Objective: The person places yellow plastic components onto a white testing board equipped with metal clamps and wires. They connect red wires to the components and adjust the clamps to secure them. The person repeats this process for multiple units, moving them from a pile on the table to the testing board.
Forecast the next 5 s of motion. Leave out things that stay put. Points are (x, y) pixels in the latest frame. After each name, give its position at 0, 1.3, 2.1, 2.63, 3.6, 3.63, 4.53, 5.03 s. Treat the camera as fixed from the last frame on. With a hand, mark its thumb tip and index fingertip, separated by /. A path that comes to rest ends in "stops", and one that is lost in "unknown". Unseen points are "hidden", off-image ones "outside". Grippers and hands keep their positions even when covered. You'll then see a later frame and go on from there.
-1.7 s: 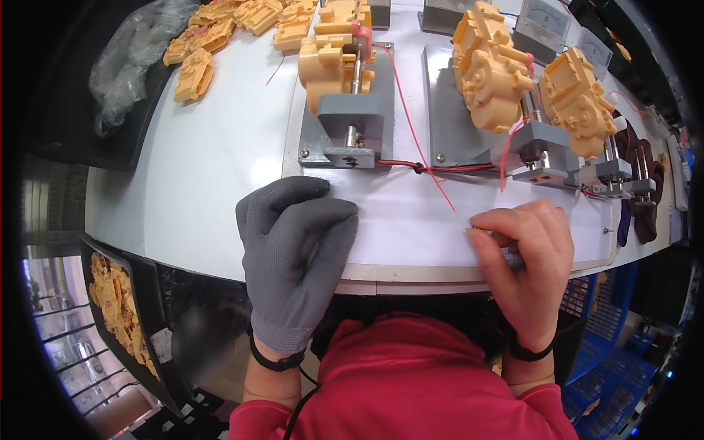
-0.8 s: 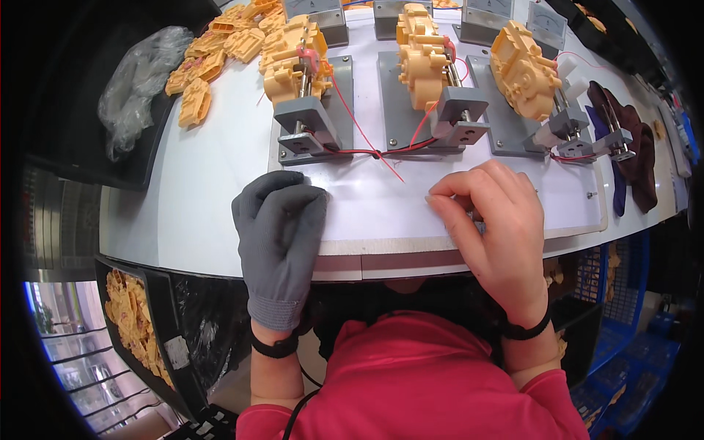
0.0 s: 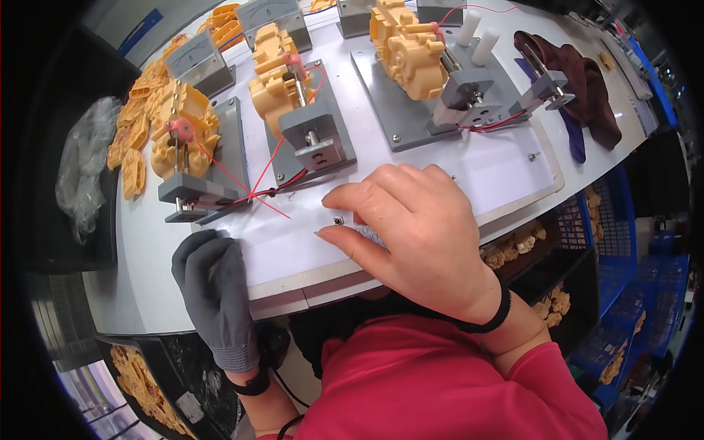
left hand: (232, 257)/(226, 244) (264, 244)/(254, 232) (268, 245)/(257, 236) (265, 250)/(254, 239) (284, 264)/(271, 251) (285, 264)/(272, 251) (274, 247)/(261, 243) (272, 247)/(262, 240)
right hand: (340, 236)/(348, 210) (378, 207)/(382, 184) (375, 206)/(384, 181) (377, 213)/(376, 190) (425, 206)/(416, 182) (433, 201)/(425, 177) (447, 179)/(434, 155) (414, 191)/(411, 165)

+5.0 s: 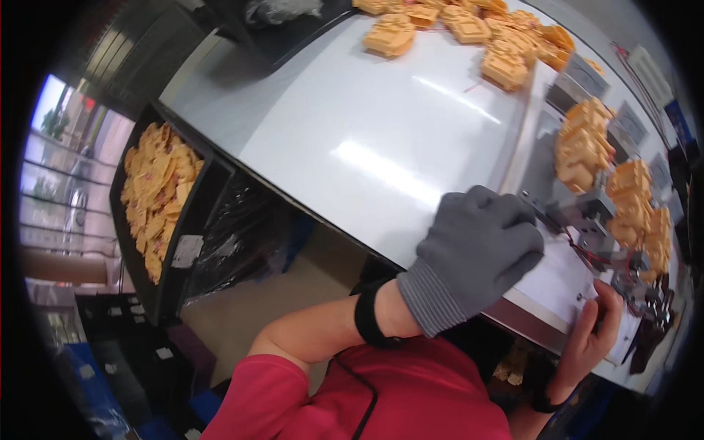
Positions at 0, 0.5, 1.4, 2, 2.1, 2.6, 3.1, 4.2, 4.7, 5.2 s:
yellow plastic gearbox component: (583, 145) (583, 145) (567, 114) (583, 359) (535, 392) (560, 410) hidden hidden hidden hidden
left hand: (528, 256)/(530, 246) (529, 178)/(529, 140) (577, 134)/(554, 74) (551, 378)/(609, 284) (513, 409)/(566, 357) (481, 343)/(505, 293) (410, 213)/(422, 173) (406, 211)/(400, 174) (398, 213)/(391, 176) (438, 242)/(418, 197)
right hand: (591, 301)/(597, 285) (548, 288)/(593, 250) (531, 233)/(554, 195) (562, 372)/(581, 302) (524, 403)/(546, 348) (565, 411)/(560, 405) (588, 389)/(587, 383) (561, 294)/(575, 295) (559, 297)/(574, 295) (556, 303)/(571, 294)

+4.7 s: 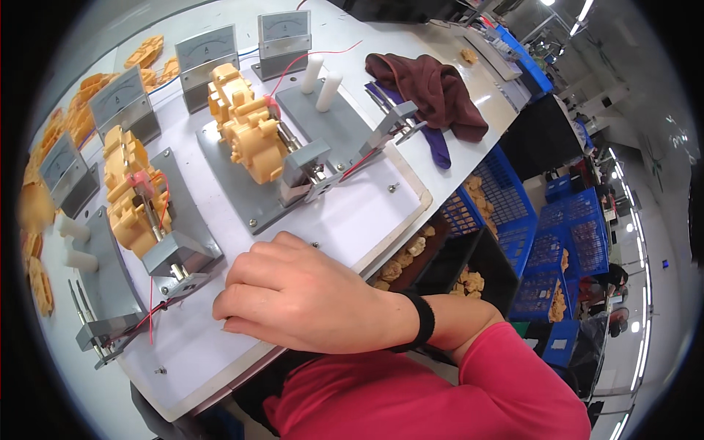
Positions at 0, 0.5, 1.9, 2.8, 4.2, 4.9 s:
left hand: (154, 394)/(132, 370) (168, 397)/(144, 371) (165, 396)/(142, 370) (157, 396)/(133, 372) (162, 397)/(139, 369) (163, 396)/(136, 363)
right hand: (233, 331)/(232, 319) (246, 325)/(234, 315) (245, 322)/(236, 317) (235, 327)/(231, 319) (237, 321)/(235, 311) (229, 314)/(233, 305)

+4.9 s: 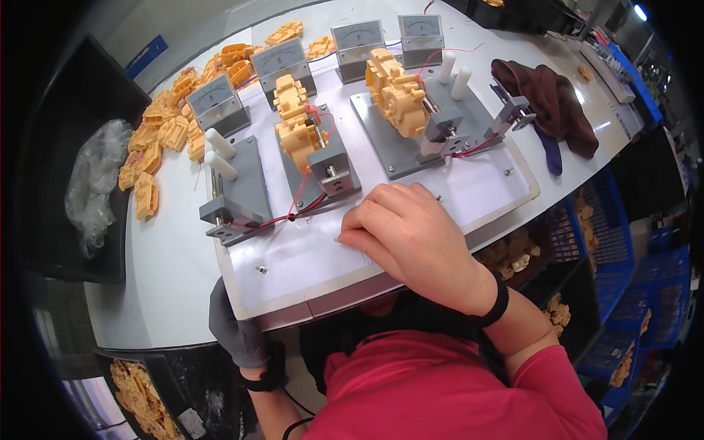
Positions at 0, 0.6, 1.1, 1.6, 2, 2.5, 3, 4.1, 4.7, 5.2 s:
yellow plastic gearbox component: (295, 123) (306, 125) (306, 89) (532, 269) hidden hidden hidden hidden hidden hidden
left hand: (242, 301)/(228, 273) (270, 164)/(320, 96) (289, 138)/(319, 58) (254, 324)/(230, 278) (200, 307)/(189, 286) (231, 298)/(217, 278) (244, 312)/(227, 293) (247, 294)/(236, 281) stops
right hand: (350, 239)/(357, 231) (334, 223)/(338, 169) (374, 215)/(415, 123) (525, 280)/(535, 267) (561, 305)/(564, 303) (457, 217)/(455, 198) (450, 213)/(450, 198) (484, 190)/(478, 180) stops

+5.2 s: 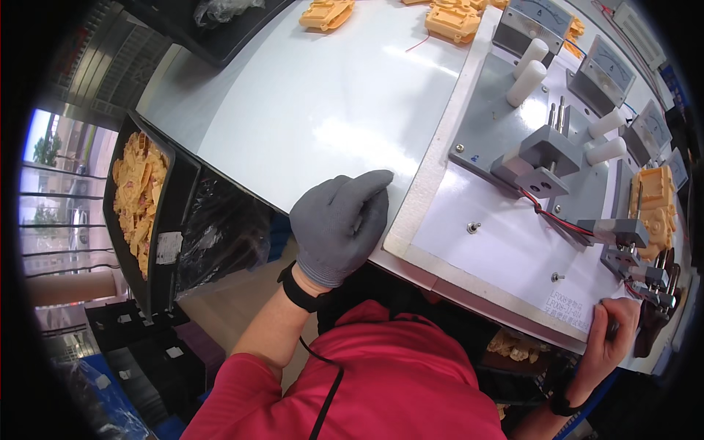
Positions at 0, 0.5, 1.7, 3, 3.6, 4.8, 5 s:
yellow plastic gearbox component: (655, 209) (655, 209) (655, 209) outside hidden hidden hidden
yellow plastic gearbox component: (327, 13) (327, 13) (327, 13) (327, 13) (327, 13) (287, 104) (273, 111)
left hand: (376, 193)/(384, 175) (364, 204)/(356, 172) (350, 191)/(345, 158) (206, 33)/outside (242, 64)/(237, 40) (261, 107)/(306, 66) (235, 101)/(298, 64)
right hand: (600, 310)/(606, 308) (581, 309)/(598, 302) (598, 303)/(633, 295) (619, 291)/(640, 276) (626, 286)/(648, 266) (520, 292)/(570, 233) (501, 245)/(550, 167)

